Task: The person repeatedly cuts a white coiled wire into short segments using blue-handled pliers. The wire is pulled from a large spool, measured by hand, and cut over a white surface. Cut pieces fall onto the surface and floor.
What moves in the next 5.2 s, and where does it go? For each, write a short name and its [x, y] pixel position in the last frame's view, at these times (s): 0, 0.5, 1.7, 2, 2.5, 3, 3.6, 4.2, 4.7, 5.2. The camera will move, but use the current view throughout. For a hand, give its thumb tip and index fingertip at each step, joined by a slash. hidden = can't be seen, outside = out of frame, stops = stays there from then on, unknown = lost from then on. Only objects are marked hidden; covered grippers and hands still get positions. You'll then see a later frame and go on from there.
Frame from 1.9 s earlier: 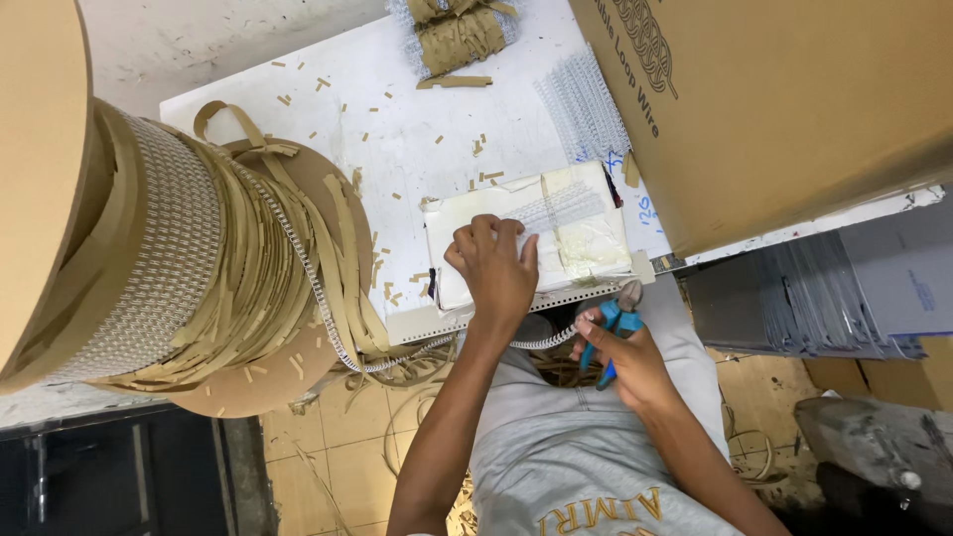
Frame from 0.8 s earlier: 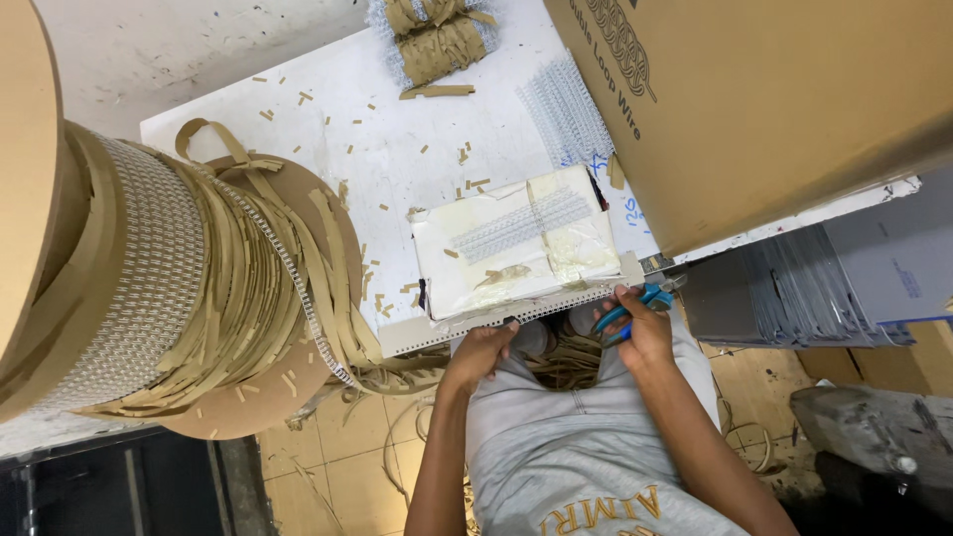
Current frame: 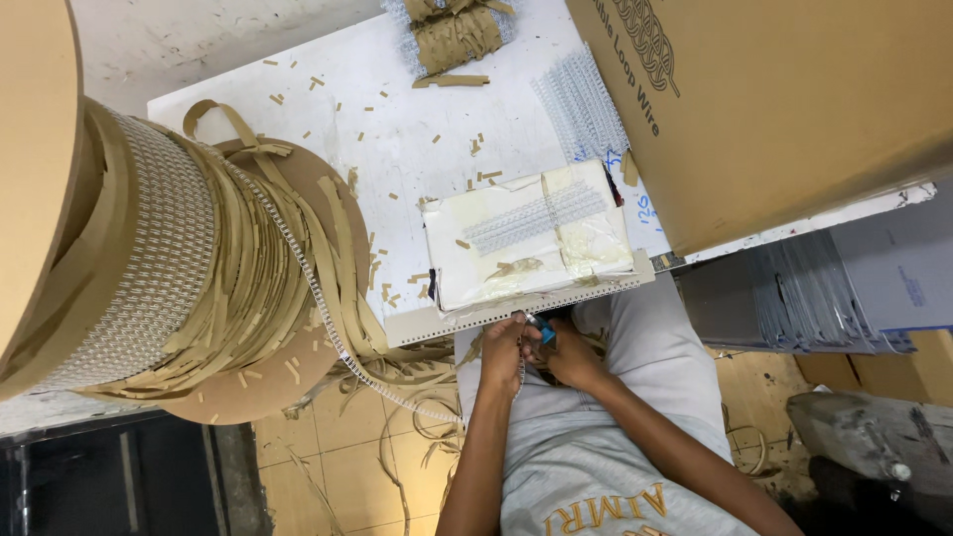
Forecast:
blue-handled cutting pliers: [543, 331] [605, 321] [671, 298] [632, 250] [587, 341] [651, 305] [651, 302] [650, 302] [646, 300] [615, 320]
long white coiled wire strand: [417, 408] [423, 405] [412, 397] [411, 383] [417, 395] [421, 375] [422, 374] [419, 374] [419, 373] [415, 347]
short white wire segment: hidden [581, 302] [587, 310] [540, 231] hidden hidden hidden hidden hidden hidden
left hand: [520, 317]/[531, 321] [533, 310]/[530, 318] [543, 325]/[547, 319] [497, 269]/[490, 247] [564, 311]/[585, 348] [538, 361]/[536, 370] [514, 331]/[523, 347] [525, 339]/[530, 354] [520, 329]/[524, 347] [519, 316]/[528, 340]
right hand: [533, 343]/[547, 319] [582, 308]/[583, 327] [641, 283]/[643, 289] [616, 230]/[594, 233] [550, 359]/[556, 358] [626, 284]/[633, 289] [624, 282]/[634, 287] [627, 283]/[638, 286] [625, 282]/[628, 289] [599, 308]/[597, 319]

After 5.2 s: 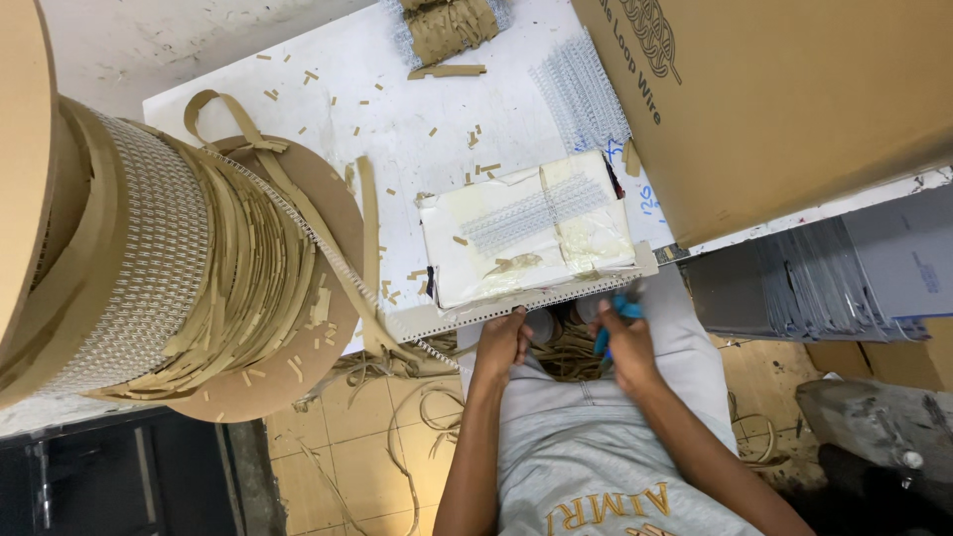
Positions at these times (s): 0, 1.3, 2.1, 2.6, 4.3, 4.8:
blue-handled cutting pliers: [619, 313] [633, 303] [628, 253] [593, 341] hidden hidden
long white coiled wire strand: [417, 342] [456, 341] [369, 252] [475, 350] hidden [438, 365]
short white wire segment: hidden [576, 296] [540, 229] hidden hidden hidden
left hand: [522, 310]/[532, 334] [535, 307]/[540, 307] [492, 265]/[483, 241] [562, 333]/[549, 371] [61, 398]/[1, 408] [40, 392]/outside
right hand: [603, 301]/[601, 312] [618, 276]/[615, 292] [612, 234]/[594, 229] [562, 349]/[591, 356] unknown

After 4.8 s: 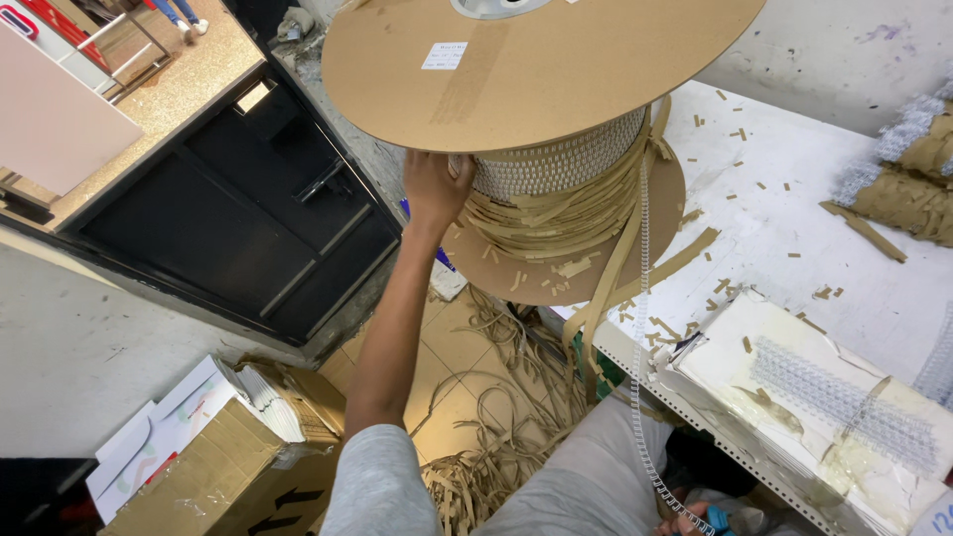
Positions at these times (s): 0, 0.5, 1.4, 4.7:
blue-handled cutting pliers: hidden [729, 513] [698, 474] outside
long white coiled wire strand: [636, 395] [661, 390] [336, 137] [521, 396]
left hand: [464, 153]/[452, 126] [337, 134]/[352, 142] [279, 92]/[363, 91] outside

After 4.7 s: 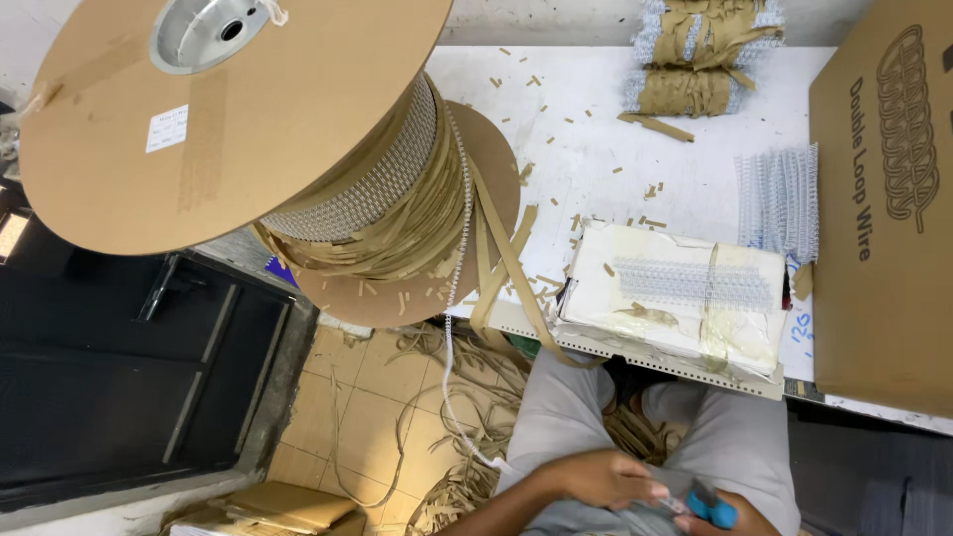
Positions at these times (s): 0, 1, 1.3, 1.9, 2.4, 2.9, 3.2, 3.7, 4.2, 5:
blue-handled cutting pliers: [709, 508] [741, 440] [744, 424] [757, 420] [761, 419] [759, 420] [760, 419] [634, 390] [640, 398] [763, 420]
long white coiled wire strand: [450, 409] [500, 369] [498, 354] [500, 363] [496, 344] [493, 351] [485, 364] [477, 339] [485, 358] [490, 356]
left hand: [666, 489]/[656, 508] [642, 421]/[645, 433] [670, 426]/[666, 437] [626, 375]/[621, 391] [617, 376]/[622, 389] [618, 365]/[621, 377] [624, 363]/[619, 382] [621, 362]/[630, 375] [640, 362]/[630, 372] [640, 366]/[638, 368]
right hand: [677, 512]/[675, 510] [709, 417]/[707, 416] [723, 394]/[722, 398] [740, 393]/[744, 400] [742, 389]/[755, 400] [739, 390]/[753, 400] [738, 389]/[748, 400] [623, 399]/[638, 382] [625, 400]/[635, 423] [747, 389]/[745, 399]

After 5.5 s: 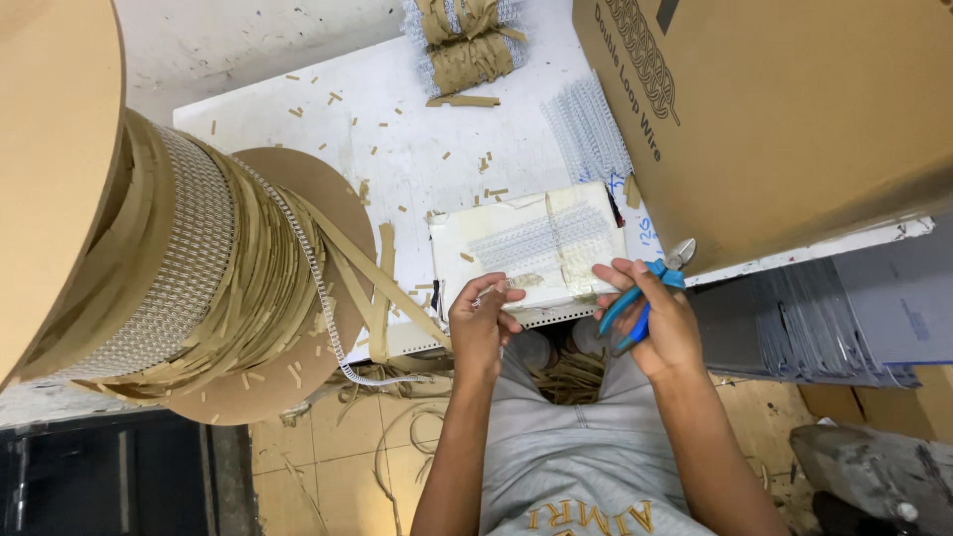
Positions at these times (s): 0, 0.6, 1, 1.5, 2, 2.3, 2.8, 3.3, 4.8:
blue-handled cutting pliers: [655, 286] [591, 348] [663, 314] [662, 316] [587, 345] [542, 343] [543, 342] [627, 331] [628, 301]
short white wire segment: hidden hidden hidden hidden hidden hidden hidden [580, 313] [548, 256]
left hand: [501, 285]/[503, 278] [562, 313]/[583, 345] [543, 373]/[538, 382] [516, 332]/[516, 354] [518, 328]/[528, 345] [518, 331]/[531, 338] [519, 330]/[527, 330] [532, 329]/[532, 328] [510, 301]/[545, 308]
right hand: [637, 262]/[613, 263] [549, 358]/[549, 346] [635, 298]/[639, 301] [636, 295]/[641, 304] [565, 350]/[575, 345] [546, 364]/[548, 330] [542, 358]/[534, 343] [610, 310]/[602, 326] [592, 304]/[586, 288]

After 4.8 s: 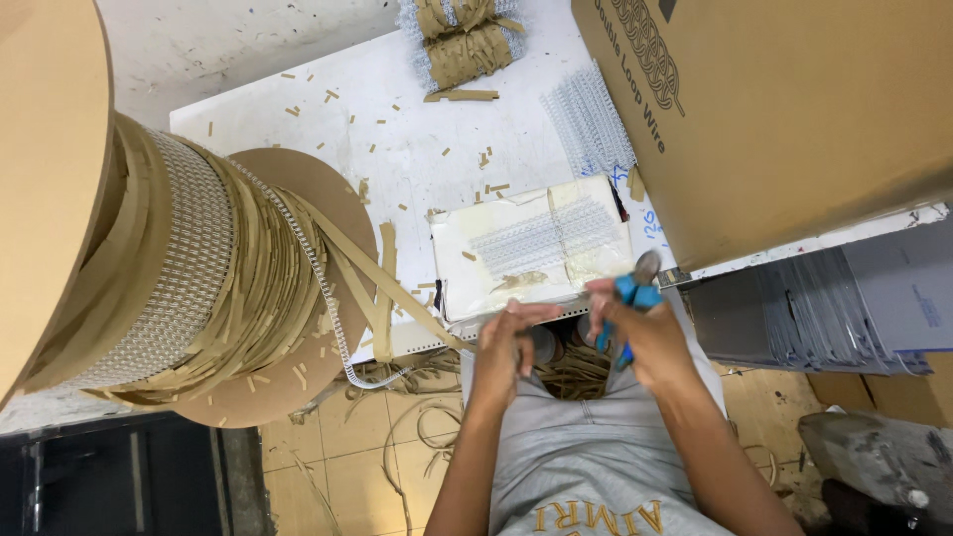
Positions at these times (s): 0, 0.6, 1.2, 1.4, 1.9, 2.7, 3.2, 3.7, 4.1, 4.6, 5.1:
blue-handled cutting pliers: [633, 298] [655, 315] [655, 313] [620, 328] [547, 338] [632, 334] [659, 310] [643, 268] [628, 263] [604, 343] [653, 319]
long white coiled wire strand: [387, 381] [378, 361] [394, 377] [380, 368] [398, 382] [377, 369] [393, 392] [388, 377] [391, 373] [384, 371] [404, 419]
short white wire segment: hidden hidden hidden hidden hidden [576, 322] [577, 300] [546, 254] hidden hidden hidden
left hand: [512, 299]/[549, 306] [540, 368]/[543, 381] [526, 324]/[527, 347] [526, 323]/[537, 341] [526, 328]/[537, 331] [541, 335]/[546, 335] [525, 319]/[531, 307] [510, 291]/[510, 265] [505, 286]/[522, 268] [566, 322]/[590, 353] [529, 369]/[526, 380]
right hand: [596, 301]/[590, 285] [631, 302]/[633, 308] [626, 296]/[634, 304] [599, 321]/[607, 323] [544, 354]/[543, 345] [626, 309]/[613, 316] [633, 292]/[632, 294] [621, 256]/[607, 243] [605, 250]/[598, 238] [571, 344]/[576, 340] [627, 300]/[631, 309]

